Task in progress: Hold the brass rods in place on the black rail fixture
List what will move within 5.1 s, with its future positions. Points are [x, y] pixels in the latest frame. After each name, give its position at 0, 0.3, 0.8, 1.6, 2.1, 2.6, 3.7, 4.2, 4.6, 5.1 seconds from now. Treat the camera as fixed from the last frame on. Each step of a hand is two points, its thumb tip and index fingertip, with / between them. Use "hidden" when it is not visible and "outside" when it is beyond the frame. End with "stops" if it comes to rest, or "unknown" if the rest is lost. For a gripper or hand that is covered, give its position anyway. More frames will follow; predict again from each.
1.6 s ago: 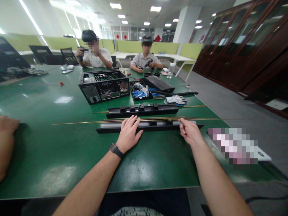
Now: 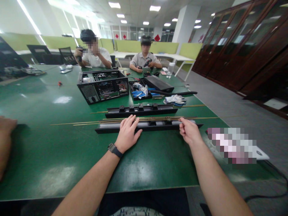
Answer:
long thin brass rod: [149, 121] [145, 121] [138, 121] [131, 122] [127, 122] [123, 122] [115, 122] [113, 122] [116, 121] [117, 122]

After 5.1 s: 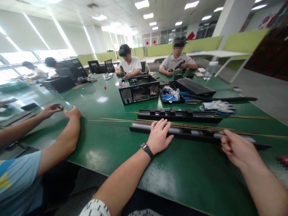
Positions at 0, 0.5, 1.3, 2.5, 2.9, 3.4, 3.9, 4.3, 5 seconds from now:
long thin brass rod: [147, 124] [146, 123] [142, 123] [138, 123] [136, 123] [133, 123] [132, 122] [130, 122] [134, 121]
right hand: [222, 131]/[222, 133] [220, 130]/[220, 133] [220, 129]/[219, 133] [220, 128]/[218, 133] [222, 128]/[220, 133] [223, 128]/[220, 133] [223, 129]/[220, 133] [224, 129]/[222, 133] [233, 129]/[229, 133]

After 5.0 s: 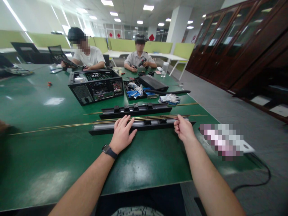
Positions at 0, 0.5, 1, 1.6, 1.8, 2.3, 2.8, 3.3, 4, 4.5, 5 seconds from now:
long thin brass rod: [95, 123] [103, 123] [106, 123] [114, 123] [114, 123] [118, 122] [118, 122] [120, 122] [122, 122] [123, 122] [127, 121]

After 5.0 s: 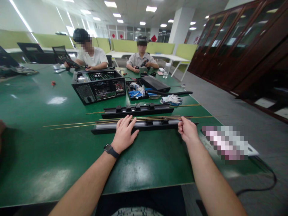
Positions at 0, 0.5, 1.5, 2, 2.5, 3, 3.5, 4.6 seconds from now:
long thin brass rod: [128, 121] [131, 121] [133, 121] [137, 121] [141, 120] [146, 120] [151, 120] [159, 120]

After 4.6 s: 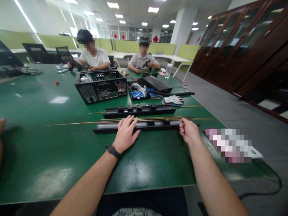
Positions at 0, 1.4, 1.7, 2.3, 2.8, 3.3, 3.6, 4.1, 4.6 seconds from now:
long thin brass rod: [161, 121] [165, 121] stops

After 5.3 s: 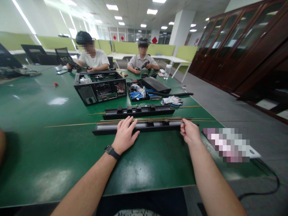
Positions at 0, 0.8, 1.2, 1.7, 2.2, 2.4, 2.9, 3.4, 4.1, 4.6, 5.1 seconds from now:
long thin brass rod: [167, 121] [164, 121] [163, 121] [161, 121] [153, 121] [152, 121] [149, 121] [144, 121] [137, 122] [133, 122] [130, 123]
right hand: [182, 118]/[182, 121] [177, 118]/[176, 121] [179, 117]/[180, 121] [178, 117]/[178, 121] [175, 118]/[177, 122] [176, 118]/[176, 121] stops

